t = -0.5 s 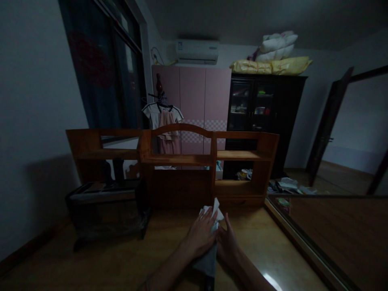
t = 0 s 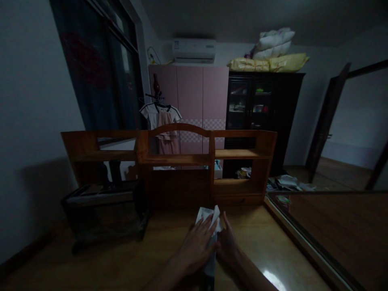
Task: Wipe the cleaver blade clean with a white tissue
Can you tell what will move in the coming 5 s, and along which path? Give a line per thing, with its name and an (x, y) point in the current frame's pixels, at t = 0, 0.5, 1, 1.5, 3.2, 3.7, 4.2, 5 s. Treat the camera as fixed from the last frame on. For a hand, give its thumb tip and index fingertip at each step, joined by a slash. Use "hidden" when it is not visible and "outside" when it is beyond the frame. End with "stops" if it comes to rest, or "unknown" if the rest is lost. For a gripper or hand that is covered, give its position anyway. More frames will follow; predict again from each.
steel cleaver with black handle: (210, 260) (204, 243) (205, 246) (206, 248) (205, 247) (205, 248) (206, 248) (208, 248)
white tissue: (212, 218) (200, 216) (201, 219) (203, 224) (202, 220) (199, 220) (214, 237) (205, 231)
left hand: (215, 244)/(217, 220) (199, 236)/(201, 217) (199, 239)/(202, 220) (202, 246)/(207, 226) (201, 241)/(204, 221) (199, 240)/(201, 221) (212, 265)/(218, 238) (203, 253)/(209, 231)

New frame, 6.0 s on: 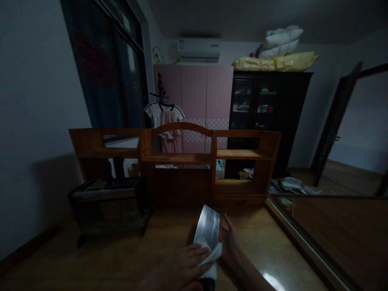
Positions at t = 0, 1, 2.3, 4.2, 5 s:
steel cleaver with black handle: (207, 234) hidden (207, 250) (206, 230) hidden
white tissue: (210, 255) (214, 261) (196, 247) (213, 240) (213, 232)
left hand: outside/(219, 265) (207, 285)/(221, 272) (192, 281)/(201, 252) (210, 260)/(219, 243) (216, 253)/(218, 236)

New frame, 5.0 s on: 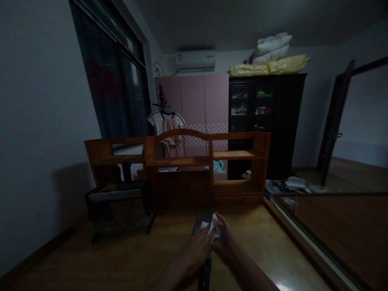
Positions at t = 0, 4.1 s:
white tissue: (212, 227) (201, 212)
left hand: (214, 246)/(216, 231) (218, 227)/(225, 219)

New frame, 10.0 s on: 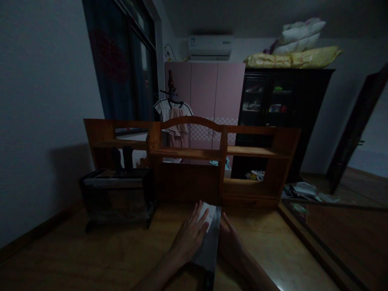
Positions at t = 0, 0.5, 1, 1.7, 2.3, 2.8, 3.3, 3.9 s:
steel cleaver with black handle: (208, 246) (208, 246) (208, 246) (211, 256) (212, 252) (211, 246) (213, 224) (213, 253)
white tissue: (207, 216) (206, 212) (208, 212) (214, 218) (217, 211) (211, 217) (214, 241) (213, 229)
left hand: (207, 223)/(209, 208) (206, 219)/(209, 206) (210, 225)/(215, 210) (219, 231)/(224, 214) (224, 226)/(226, 208) (211, 225)/(217, 213) (214, 242)/(227, 237) (214, 239)/(223, 224)

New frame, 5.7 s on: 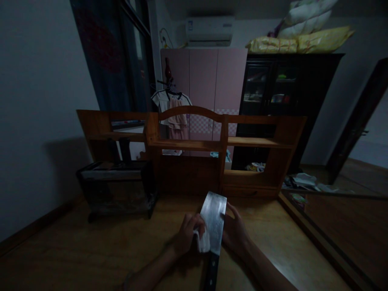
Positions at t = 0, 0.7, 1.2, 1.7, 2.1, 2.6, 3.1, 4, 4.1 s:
steel cleaver with black handle: (213, 226) (214, 217) (213, 218) (214, 222) (214, 227) (212, 226) (213, 221) (214, 212) (214, 212)
white tissue: (202, 238) (211, 236) (219, 245) (210, 250) (202, 241) (195, 235) (219, 231) (219, 226) (221, 228)
left hand: (196, 213)/(199, 235) (206, 225)/(221, 234) (217, 243)/(230, 254) (208, 221)/(216, 252) (202, 215)/(204, 243) (196, 211)/(195, 230) (219, 234)/(232, 232) (216, 235)/(228, 221) (217, 236)/(229, 223)

